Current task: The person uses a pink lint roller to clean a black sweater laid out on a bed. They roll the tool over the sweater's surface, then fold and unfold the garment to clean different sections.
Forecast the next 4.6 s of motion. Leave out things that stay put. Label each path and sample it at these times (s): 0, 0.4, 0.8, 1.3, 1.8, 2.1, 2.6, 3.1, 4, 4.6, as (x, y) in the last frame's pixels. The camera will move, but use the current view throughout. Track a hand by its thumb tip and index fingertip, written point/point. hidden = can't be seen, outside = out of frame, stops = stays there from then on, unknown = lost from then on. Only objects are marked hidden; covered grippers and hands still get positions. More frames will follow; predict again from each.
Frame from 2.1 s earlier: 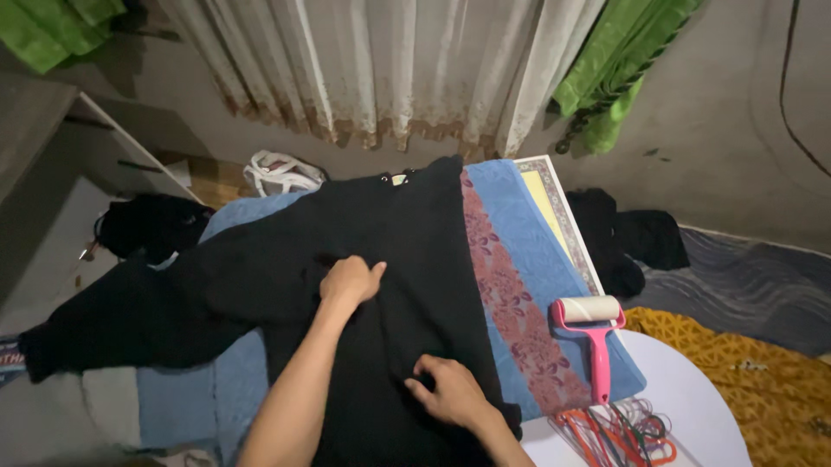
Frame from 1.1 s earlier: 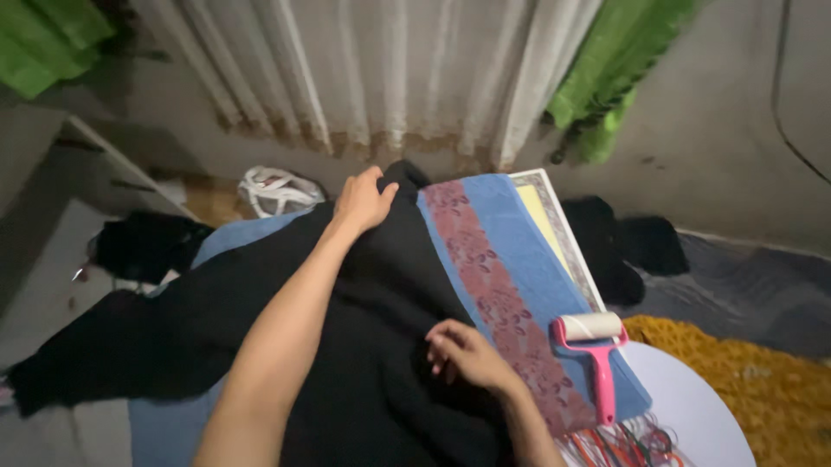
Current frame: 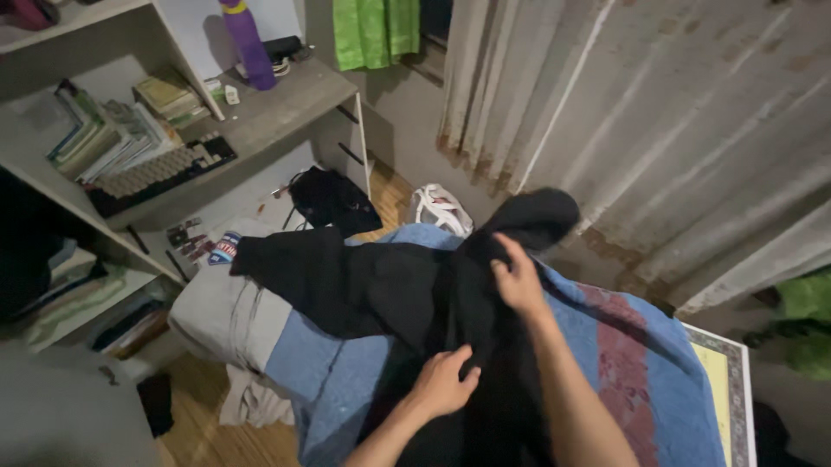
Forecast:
black sweater: (467, 337) (454, 331) (441, 327) (414, 333) (409, 388) (434, 460) outside outside outside outside
left hand: (479, 369)/(471, 347) (444, 351)/(434, 375) (395, 367)/(397, 363) (352, 376)/(352, 350) (299, 372)/(305, 367) (319, 452)/(310, 421) (288, 456)/(289, 408) outside/(75, 423) (441, 304)/(461, 266) (565, 265)/(581, 230)
right hand: (496, 263)/(498, 235) (478, 258)/(470, 249) (491, 275)/(494, 243) (455, 268)/(460, 248) (483, 263)/(493, 250) (505, 297)/(510, 283) (499, 389)/(486, 345) (518, 351)/(523, 333) outside outside

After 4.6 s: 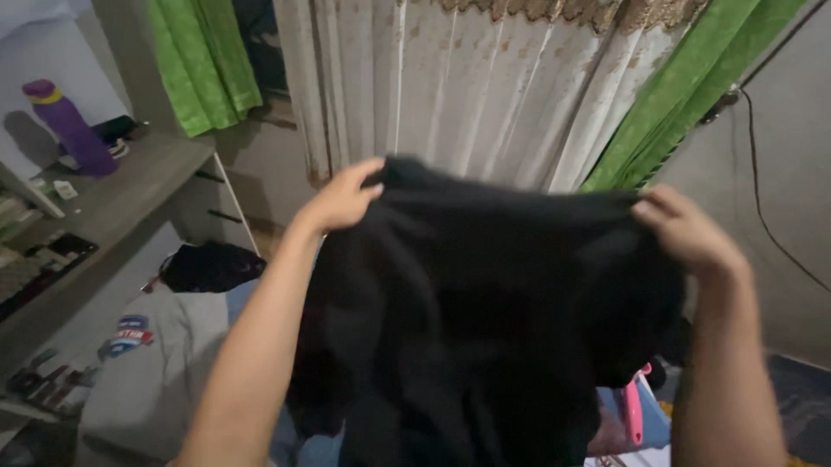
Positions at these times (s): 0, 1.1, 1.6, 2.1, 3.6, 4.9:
black sweater: (487, 318) (438, 320) (436, 320) (439, 318) (468, 332) (480, 324)
pink lint roller: (634, 396) hidden hidden hidden (594, 286) (713, 254)
left hand: (381, 190)/(383, 165) (403, 253)/(403, 259) (392, 258)/(380, 245) (483, 266)/(495, 252) (525, 290)/(535, 284) (527, 277)/(525, 259)
right hand: (634, 207)/(632, 197) (491, 250)/(482, 244) (486, 239)/(495, 226) (546, 269)/(538, 277) (600, 299)/(598, 299) (702, 279)/(732, 268)

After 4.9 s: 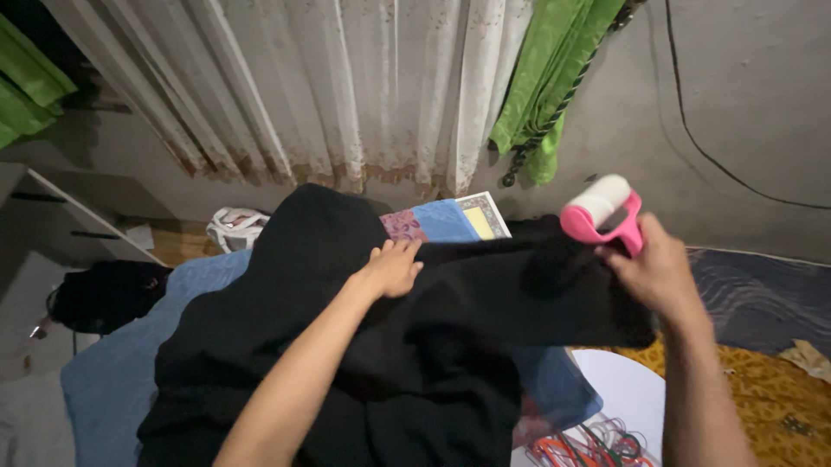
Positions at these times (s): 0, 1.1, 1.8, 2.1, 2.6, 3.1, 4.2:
black sweater: (370, 344) (384, 301) (353, 318) (349, 332) (366, 353) (371, 352) (375, 359)
pink lint roller: (608, 221) (575, 172) (522, 272) (529, 333) (578, 354) (588, 365) (385, 373)
left hand: (422, 265)/(419, 240) (396, 207)/(390, 191) (472, 338)/(467, 310) (452, 352)/(456, 345) (424, 405)/(425, 379) (393, 442)/(396, 415) (302, 460)/(271, 460)
right hand: (599, 249)/(629, 231) (578, 194)/(590, 180) (521, 283)/(535, 283) (523, 347)/(535, 349) (564, 379)/(586, 378) (577, 378)/(603, 387) (482, 386)/(485, 371)

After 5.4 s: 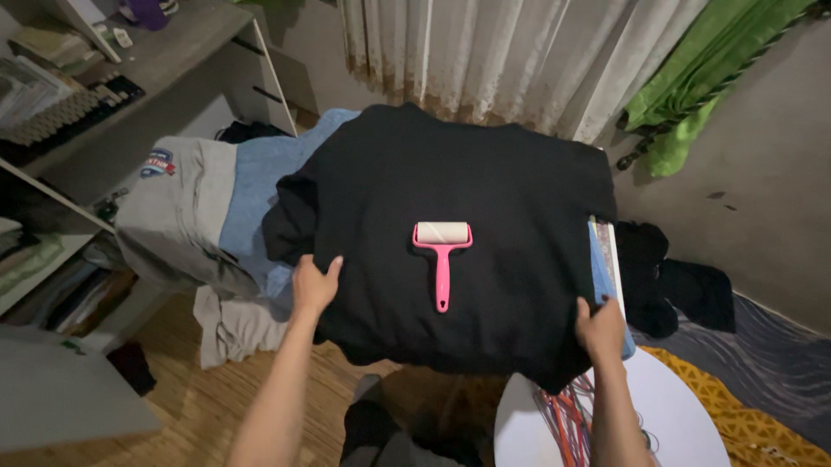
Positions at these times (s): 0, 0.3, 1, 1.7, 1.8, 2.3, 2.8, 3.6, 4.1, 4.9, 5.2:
black sweater: (454, 240) (453, 235) (450, 225) (448, 218) (449, 218) (440, 197) (432, 177) (418, 164) (424, 173) (423, 167) (428, 172)
left hand: (338, 261)/(313, 258) (314, 262)/(300, 264) (424, 268)/(409, 234) (404, 242)/(400, 213) (407, 234)/(406, 205) (437, 184)/(439, 154) (418, 148)/(412, 119) (293, 165)/(302, 160) (322, 165)/(319, 144) (246, 103)/(239, 95) (310, 122)/(306, 103)
right hand: (582, 299)/(606, 297) (618, 298)/(626, 306) (480, 281)/(492, 254) (493, 254)/(499, 228) (489, 244)/(493, 218) (456, 185)/(462, 160) (462, 143)/(484, 126) (374, 105)/(381, 103) (408, 149)/(389, 133) (386, 137)/(393, 109) (370, 165)/(387, 134)

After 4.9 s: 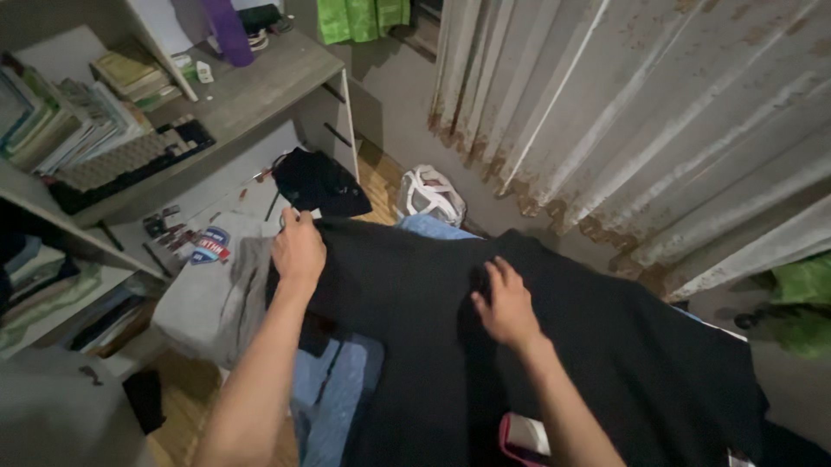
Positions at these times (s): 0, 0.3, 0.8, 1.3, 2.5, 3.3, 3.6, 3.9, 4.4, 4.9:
black sweater: (519, 363) (522, 362) (515, 358) (506, 349) (519, 413) (532, 451) (531, 446) (531, 451) (532, 440) (520, 439)
pink lint roller: (523, 441) (523, 441) (523, 441) (523, 441) (523, 441) (523, 441) (526, 452) (532, 449) (522, 465) (417, 438)
left hand: (313, 228)/(307, 217) (384, 257)/(384, 230) (471, 245)/(460, 237) (448, 252)/(447, 240) (374, 411)/(360, 399) (359, 458)/(335, 461) outside/(339, 459) outside outside/(332, 459) (340, 461)/(340, 458)
right hand: (474, 296)/(490, 262) (447, 326)/(474, 285) (405, 357)/(416, 315) (507, 310)/(527, 279) (575, 430)/(587, 399) outside outside outside outside outside/(437, 462)

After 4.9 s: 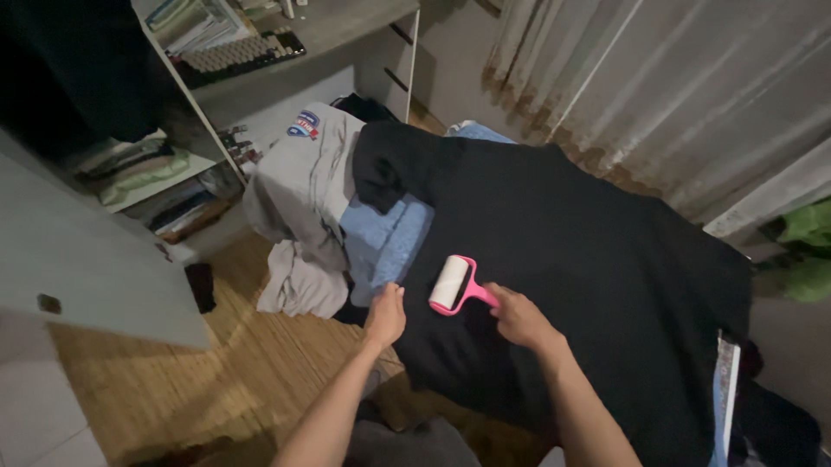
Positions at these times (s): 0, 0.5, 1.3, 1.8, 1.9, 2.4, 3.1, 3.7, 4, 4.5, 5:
black sweater: (552, 285) (559, 287) (552, 298) (552, 298) (560, 300) (563, 296) (559, 291) (557, 274) (561, 273) (561, 267) (545, 269)
pink lint roller: (462, 287) (460, 287) (565, 349) (469, 305) (449, 296) (473, 305) (583, 331) (516, 277) (459, 250) (488, 265) (578, 285)
left hand: (400, 288)/(398, 291) (400, 287)/(398, 292) (396, 314)/(389, 315) (404, 338)/(388, 320) (401, 340)/(388, 322) (400, 337)/(395, 322) (428, 264)/(410, 252) (422, 251)/(416, 250) (416, 251)/(418, 250) (437, 240)/(424, 241) (444, 204)/(436, 209)
right hand: (504, 315)/(484, 286) (491, 314)/(481, 289) (614, 385)/(595, 352) (506, 336)/(496, 314) (483, 329)/(473, 306) (515, 334)/(502, 314) (632, 366)/(616, 335) (560, 305)/(545, 287) (495, 268)/(486, 251) (527, 289)/(518, 271) (616, 312)/(609, 295)

